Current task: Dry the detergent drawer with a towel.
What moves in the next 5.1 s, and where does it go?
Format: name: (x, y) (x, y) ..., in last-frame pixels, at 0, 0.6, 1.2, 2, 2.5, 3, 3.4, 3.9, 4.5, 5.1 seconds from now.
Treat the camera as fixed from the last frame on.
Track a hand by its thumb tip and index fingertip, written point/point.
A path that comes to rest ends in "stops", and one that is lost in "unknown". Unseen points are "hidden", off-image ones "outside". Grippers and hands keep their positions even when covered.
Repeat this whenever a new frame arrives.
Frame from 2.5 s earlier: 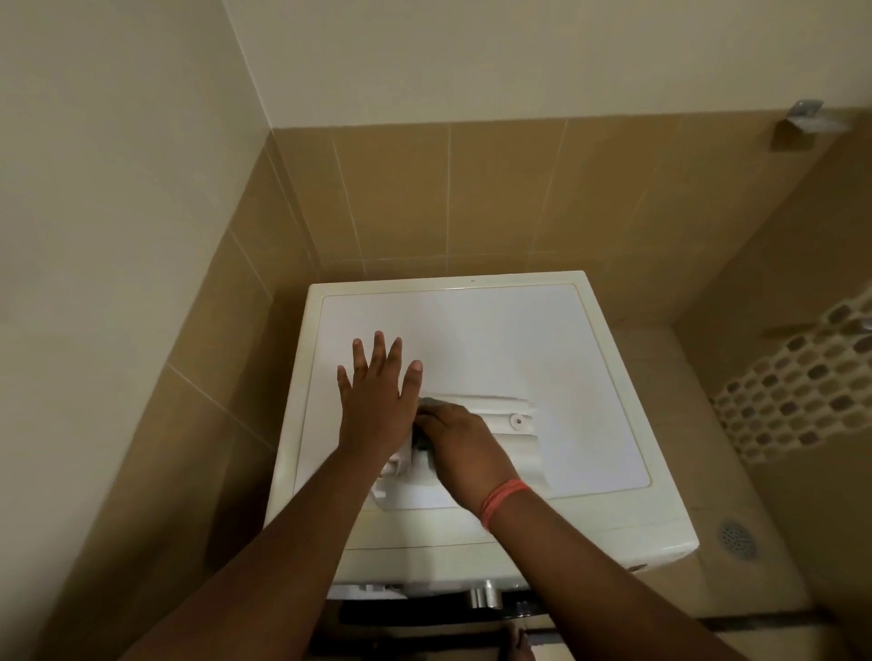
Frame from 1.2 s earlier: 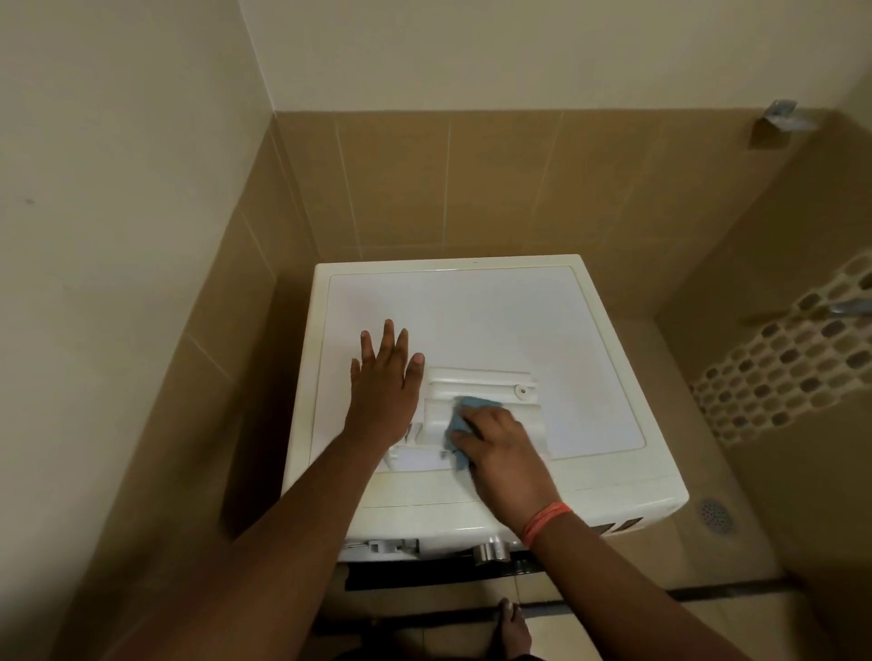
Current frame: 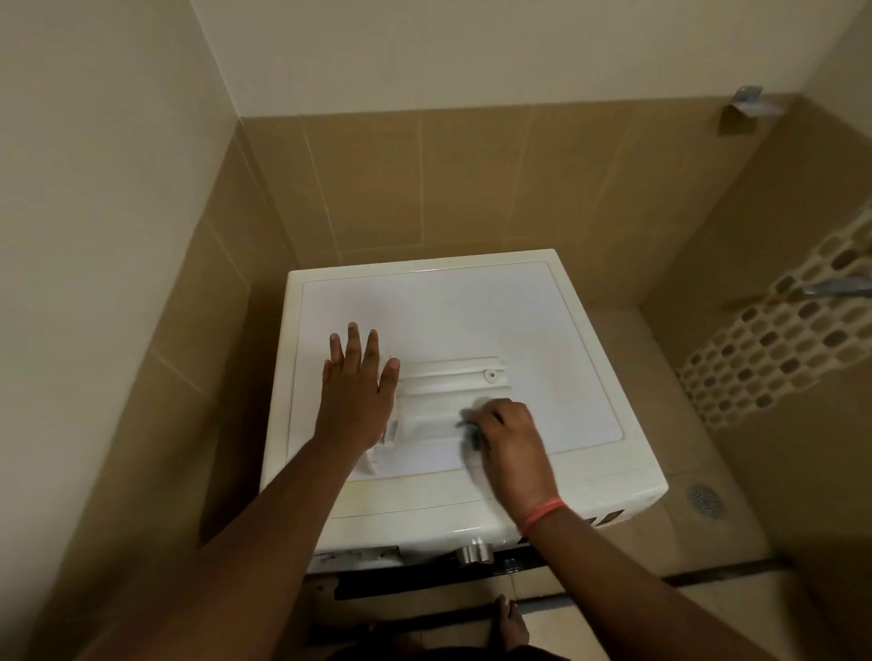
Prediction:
white detergent drawer: (433, 405) (430, 406) (415, 401) (434, 400) (425, 399) (421, 392) (412, 399) (409, 388) (425, 382) (451, 345)
small blue towel: (476, 429) (484, 391) (429, 416) (403, 440) (465, 439) (424, 426) (364, 364) (410, 417) (431, 422) (522, 326)
left hand: (393, 361)/(370, 330) (391, 363)/(369, 328) (395, 360)/(370, 328) (378, 353)/(361, 324) (380, 356)/(360, 328) (357, 351)/(348, 326) (343, 343)/(339, 326) (345, 352)/(347, 325) (366, 411)/(375, 393) (433, 296)/(418, 319)
right hand: (477, 433)/(468, 418) (492, 415)/(479, 400) (448, 432)/(430, 402) (407, 450)/(397, 432) (483, 465)/(467, 433) (443, 435)/(424, 414) (373, 375)/(344, 365) (430, 410)/(404, 405) (447, 407)/(430, 402) (538, 345)/(528, 313)

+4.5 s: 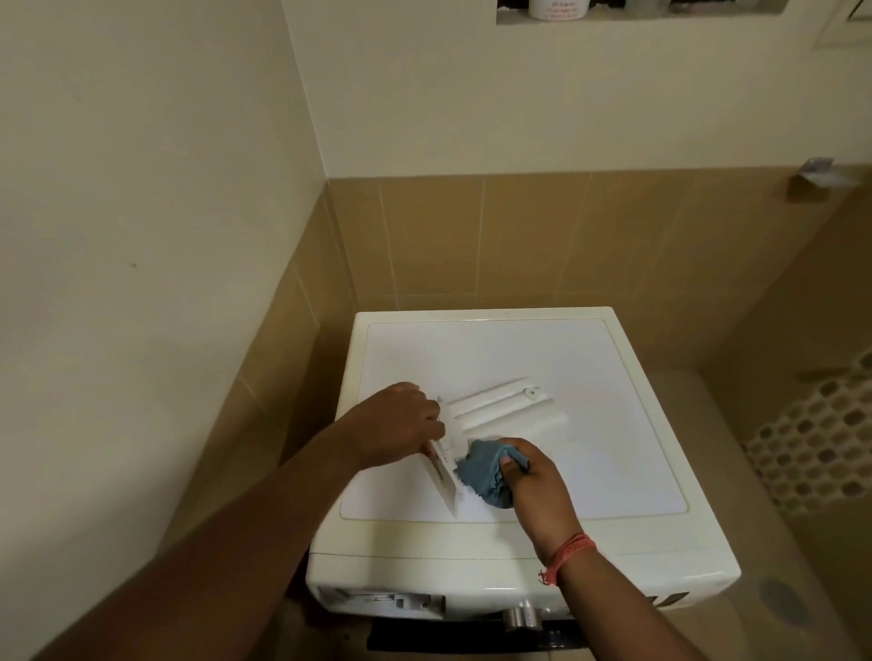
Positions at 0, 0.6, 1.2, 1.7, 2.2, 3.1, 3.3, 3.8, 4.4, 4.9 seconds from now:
white detergent drawer: (484, 429) (517, 396) (505, 375) (492, 394) (486, 349) (502, 364) (513, 363) (509, 360) (507, 365) (506, 367)
small blue towel: (489, 470) (589, 384) (540, 352) (481, 333) (458, 373) (521, 335) (502, 310) (501, 320) (541, 378) (548, 373)
left hand: (426, 452)/(435, 435) (502, 348)/(487, 369) (454, 309)/(465, 327) (440, 314)/(467, 306) (392, 313)/(441, 310) (441, 305)/(443, 306) (444, 303)/(453, 295) (436, 301)/(455, 297) (451, 315)/(464, 313) (446, 320)/(453, 313)
right hand: (506, 457)/(488, 449) (604, 404)/(596, 372) (560, 370)/(533, 338) (491, 334)/(477, 323) (473, 388)/(443, 380) (535, 341)/(515, 325) (521, 312)/(507, 306) (522, 330)/(507, 330) (568, 403)/(530, 393) (575, 389)/(551, 384)

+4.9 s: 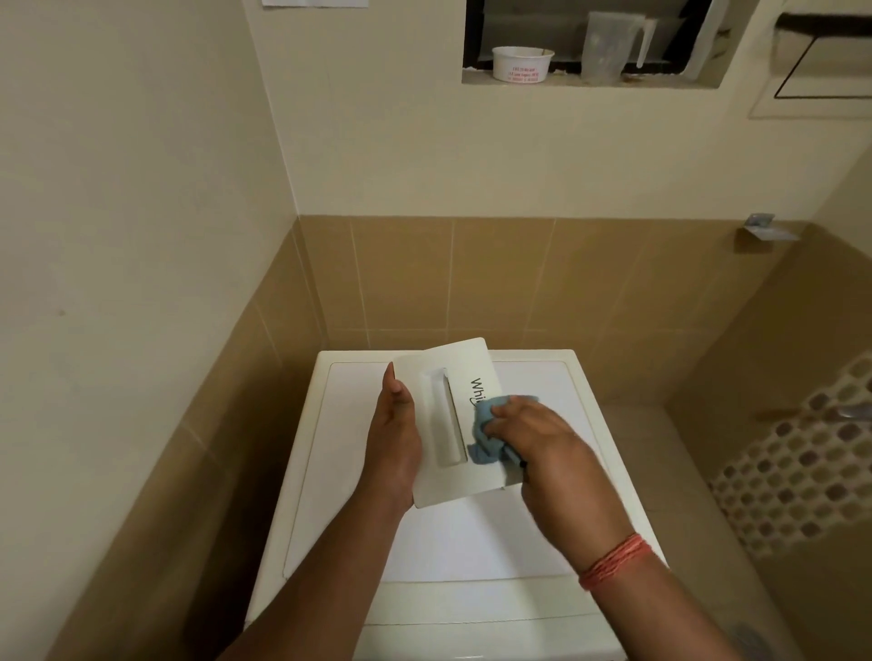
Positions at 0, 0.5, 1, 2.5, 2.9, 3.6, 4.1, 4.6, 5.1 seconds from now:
white detergent drawer: (452, 423) (454, 437) (478, 415) (461, 436) (462, 428) (452, 470) (442, 441) (454, 429) (415, 446)
small blue towel: (492, 431) (435, 416) (467, 492) (496, 452) (477, 510) (420, 393) (478, 476) (550, 573) (527, 491)
left hand: (392, 374)/(402, 365) (399, 374)/(409, 361) (428, 391)/(422, 364) (396, 383)/(409, 379) (402, 381)/(410, 375) (401, 402)/(431, 390) (379, 397)/(390, 391) (384, 386)/(402, 383) (337, 432)/(367, 424)
right hand: (517, 448)/(495, 442) (443, 411)/(443, 413) (464, 480)/(462, 477) (528, 481)/(488, 454) (490, 527)/(476, 545) (426, 408)/(416, 387) (501, 500)/(471, 483) (591, 575)/(540, 557) (553, 498)/(527, 478)

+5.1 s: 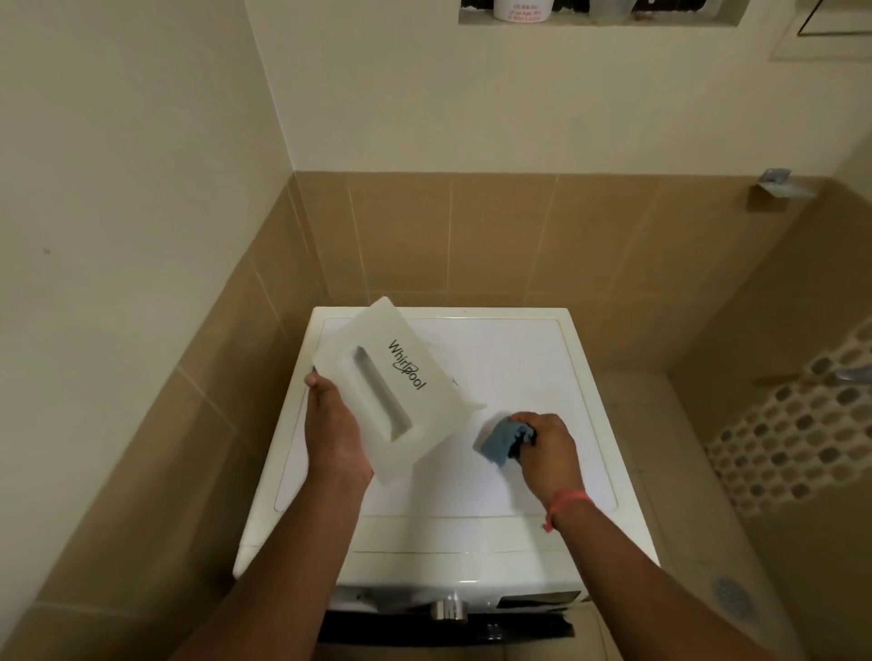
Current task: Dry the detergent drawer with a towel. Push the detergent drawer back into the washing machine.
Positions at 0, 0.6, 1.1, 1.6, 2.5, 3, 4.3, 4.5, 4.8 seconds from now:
white detergent drawer: (392, 388) (383, 436) (374, 480) (296, 608) outside outside outside outside outside
left hand: (315, 372)/(347, 367) (298, 448)/(312, 436) (296, 508)/(306, 488) (216, 549)/(247, 539) outside outside outside outside/(242, 656) outside
right hand: (530, 444)/(506, 425) (464, 452)/(461, 454) (406, 493)/(416, 498) (348, 579)/(342, 597) outside outside outside outside outside

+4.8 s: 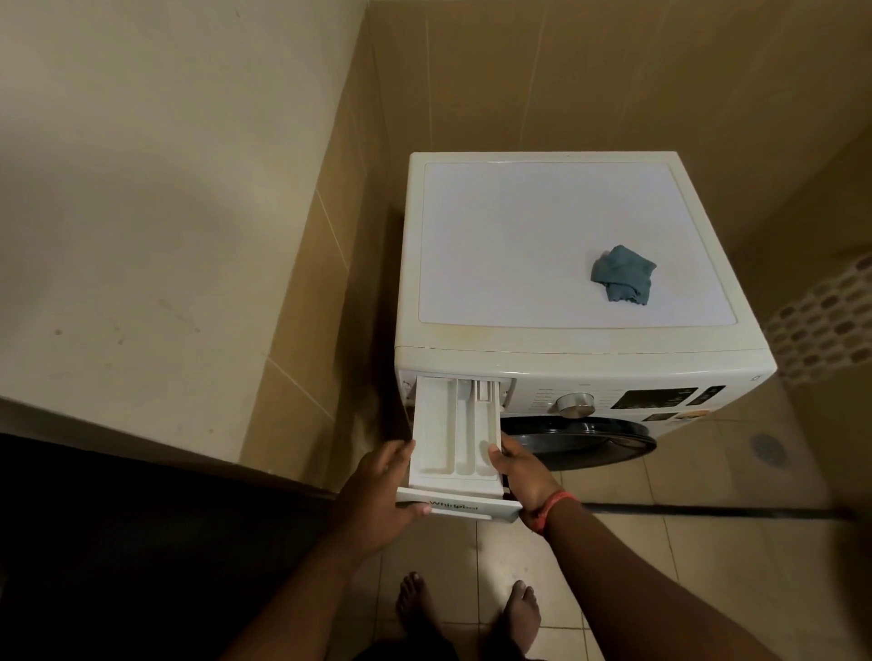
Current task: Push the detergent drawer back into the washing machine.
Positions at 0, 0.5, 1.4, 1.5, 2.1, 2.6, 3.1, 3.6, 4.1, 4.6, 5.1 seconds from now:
white detergent drawer: (456, 444) (457, 439) (458, 432) (457, 432) (456, 430) (458, 402) (458, 390) (456, 388) (457, 403) (458, 430) (461, 440)
left hand: (433, 505)/(415, 438) (423, 497)/(409, 471) (425, 479)/(398, 467) (423, 476)/(398, 467) (420, 475)/(396, 470) (426, 398)/(395, 412) (417, 395)/(420, 391) (393, 374)/(421, 390) (385, 399)/(419, 414) (381, 452)/(416, 460) (385, 465)/(419, 479)
right hand: (488, 446)/(479, 432) (511, 435)/(493, 439) (492, 487)/(523, 477) (493, 485)/(519, 485) (492, 486)/(507, 490) (497, 410)/(518, 414) (497, 402)/(487, 394) (484, 404)/(474, 398) (480, 426)/(474, 416) (487, 487)/(481, 477) (492, 502)/(482, 496)

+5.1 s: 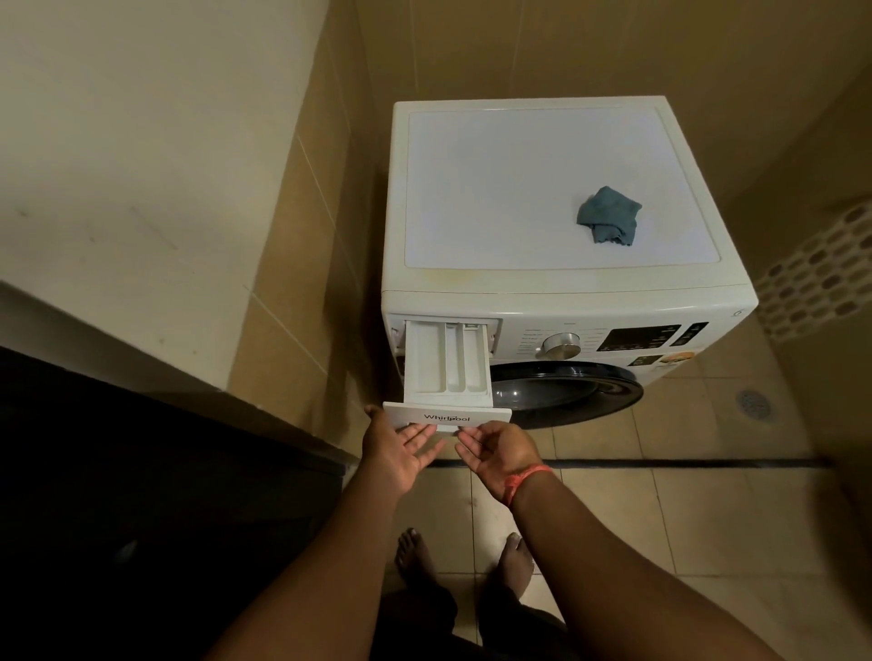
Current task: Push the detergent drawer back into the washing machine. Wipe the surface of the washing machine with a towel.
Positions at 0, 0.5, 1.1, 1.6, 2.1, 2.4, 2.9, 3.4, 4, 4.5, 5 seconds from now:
white detergent drawer: (448, 377) (447, 378) (447, 367) (440, 325) (442, 326) (449, 309) stops
small blue towel: (609, 215) (609, 215) (609, 215) (609, 215) (609, 215) (609, 215) (609, 215) (608, 213) (594, 217) (614, 232) (623, 263)
left hand: (373, 404)/(409, 420) (401, 436)/(388, 436) (406, 402)/(350, 342) (405, 318)/(362, 253) (415, 329)/(388, 270) (445, 356)/(436, 295) (494, 321)/(472, 261) (586, 242)/(547, 204) (569, 200)/(543, 175) (612, 201)/(604, 212) (593, 229)/(600, 234)
right hand: (479, 437)/(470, 430) (490, 436)/(510, 426) (491, 411)/(530, 343) (479, 327)/(495, 246) (476, 343)/(493, 276) (477, 350)/(499, 287) (536, 306)/(573, 260) (630, 210)/(639, 206) (623, 200)/(618, 200) (628, 205)/(620, 201) (649, 249)/(652, 237)

